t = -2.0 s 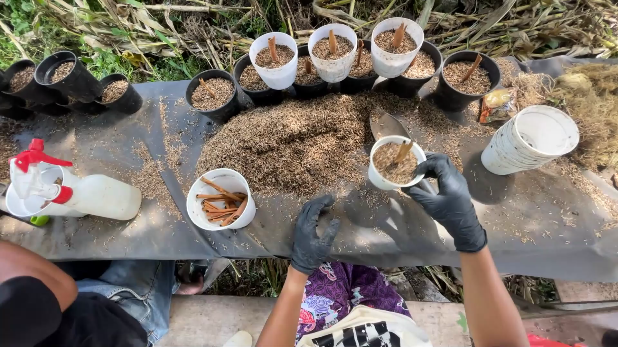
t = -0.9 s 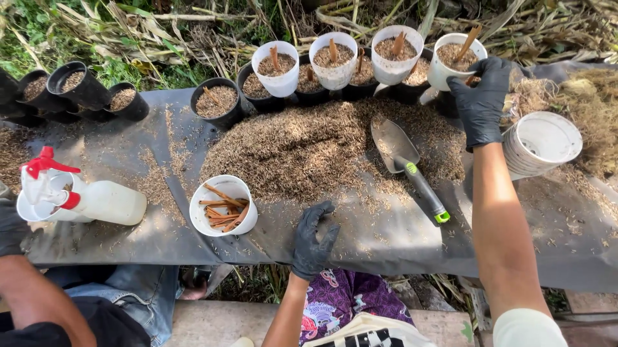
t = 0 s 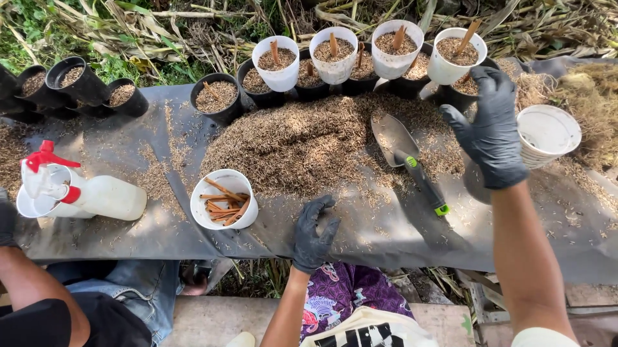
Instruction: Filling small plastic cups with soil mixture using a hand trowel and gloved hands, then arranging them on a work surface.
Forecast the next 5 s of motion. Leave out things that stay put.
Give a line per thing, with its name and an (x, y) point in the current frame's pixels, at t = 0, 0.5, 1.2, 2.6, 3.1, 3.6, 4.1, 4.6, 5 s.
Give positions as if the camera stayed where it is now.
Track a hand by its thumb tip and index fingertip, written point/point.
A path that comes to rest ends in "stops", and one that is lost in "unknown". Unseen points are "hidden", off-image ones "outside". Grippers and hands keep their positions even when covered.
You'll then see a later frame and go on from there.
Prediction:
white cup with drainage holes: (547, 131) (541, 130) (546, 129) hidden (328, 208) stops
hand trowel with black and green handle: (407, 158) (407, 158) (407, 158) (407, 158) (407, 158) (406, 158) (460, 131) (460, 122) (459, 127)
left hand: (337, 216)/(331, 197) (337, 218)/(330, 198) (334, 218)/(325, 196) (337, 218)/(322, 193) (349, 225)/(311, 188) (349, 224)/(303, 188) (345, 226)/(304, 189) stops
right hand: (448, 101)/(478, 67) (515, 153)/(555, 94) (522, 147)/(561, 106) unknown

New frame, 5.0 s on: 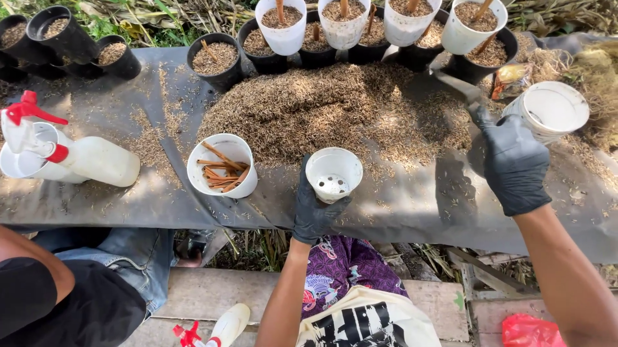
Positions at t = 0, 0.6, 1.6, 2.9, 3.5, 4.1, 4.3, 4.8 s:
hand trowel with black and green handle: (473, 99) (487, 135) (455, 128) (426, 124) (435, 117) (427, 80) (424, 86) (436, 95)
right hand: (481, 124)/(495, 131) (492, 183)/(504, 146) (473, 163)/(474, 144) (440, 164)/(439, 138) (459, 153)/(452, 138) (442, 97)/(445, 90) (435, 106)/(442, 105) (452, 109)/(455, 109)

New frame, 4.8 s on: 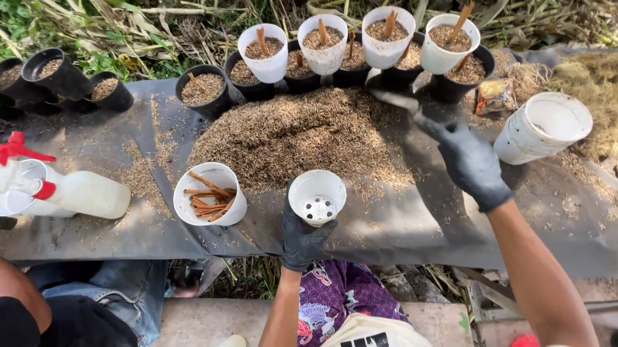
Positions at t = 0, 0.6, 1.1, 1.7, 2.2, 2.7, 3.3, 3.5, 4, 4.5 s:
hand trowel with black and green handle: (413, 111) (414, 102) (392, 89) (415, 105) (429, 109) (410, 102) (401, 94) (402, 94) (406, 92) (412, 96)
right hand: (429, 125)/(433, 123) (453, 132)/(419, 108) (393, 96)/(411, 108) (427, 118)/(450, 124) (466, 139)/(433, 115) (412, 106)/(434, 129) (437, 114)/(408, 96) (441, 109)/(406, 93) (424, 106)/(416, 90) (444, 117)/(434, 98)

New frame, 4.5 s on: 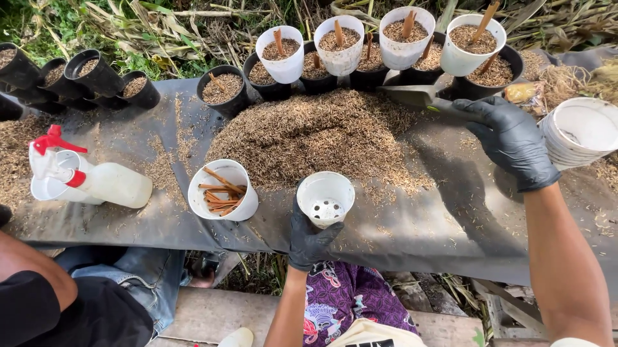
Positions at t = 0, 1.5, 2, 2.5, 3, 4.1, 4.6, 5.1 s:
hand trowel with black and green handle: (431, 100) (424, 97) (425, 100) (414, 103) (390, 96) (403, 94) (385, 100) (392, 100)
right hand: (463, 123)/(453, 103) (441, 107)/(435, 93) (442, 120)/(438, 93) (461, 122)/(421, 102) (428, 111)/(402, 96) (422, 111)/(408, 90) (418, 107)/(382, 98) (425, 110)/(401, 98)

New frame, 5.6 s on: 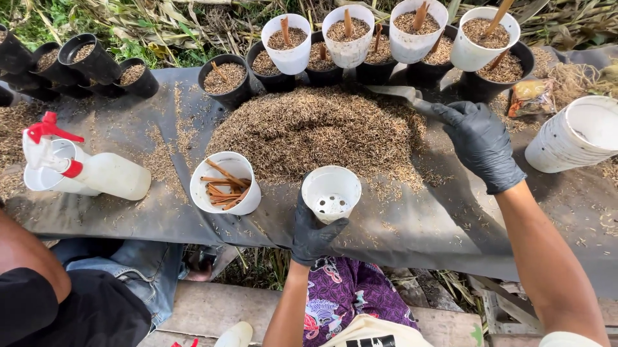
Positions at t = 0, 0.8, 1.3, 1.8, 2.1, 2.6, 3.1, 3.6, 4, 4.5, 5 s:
hand trowel with black and green handle: (414, 98) (452, 122) (405, 142) (405, 141) (407, 140) (406, 140) (422, 143) (430, 158) (396, 177) (363, 170) (374, 169)
left hand: (345, 219)/(313, 179) (344, 218)/(311, 179) (345, 215)/(310, 175) (348, 217)/(314, 177) (350, 216)/(309, 178) (350, 217)/(311, 178) (351, 213)/(313, 180) (351, 211)/(311, 177) (353, 211)/(313, 178) (351, 210)/(307, 181) (348, 211)/(299, 180)
right hand: (448, 126)/(431, 104) (479, 154)/(479, 134) (436, 156)/(425, 153) (432, 164)/(431, 154) (434, 159)/(435, 150) (436, 159)/(440, 154) (457, 167)/(456, 150) (477, 181)/(468, 162) (448, 182)/(434, 162) (397, 158)/(388, 139) (433, 158)/(409, 148)

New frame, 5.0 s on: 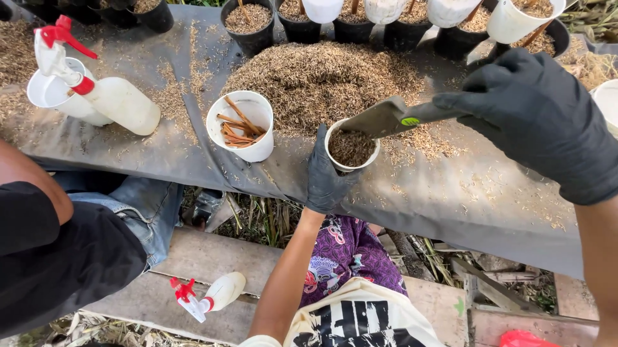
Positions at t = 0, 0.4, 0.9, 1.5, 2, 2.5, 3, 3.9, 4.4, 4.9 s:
white cup with drainage holes: (351, 146) (354, 147) (353, 144) (350, 144) (353, 145) (344, 142) (336, 133) (358, 135) stops
hand trowel with black and green handle: (404, 119) (489, 122) (435, 136) (455, 136) (434, 138) (406, 127) (443, 125) (455, 123) (438, 123) (465, 107)
left hand: (365, 164)/(322, 126) (366, 167)/(329, 128) (366, 166)/(324, 128) (364, 166)/(322, 131) (366, 168)/(324, 129) (363, 161)/(316, 128) (350, 157)/(306, 122) (368, 162)/(331, 117) stops
right hand: (467, 111)/(444, 99) (546, 147)/(551, 120) (471, 158)/(475, 137) (498, 161)/(502, 140) (488, 157)/(486, 127) (467, 132)/(455, 104) (506, 144)/(501, 112) (518, 140)/(515, 110) (506, 131)/(501, 100) (508, 131)/(513, 106)

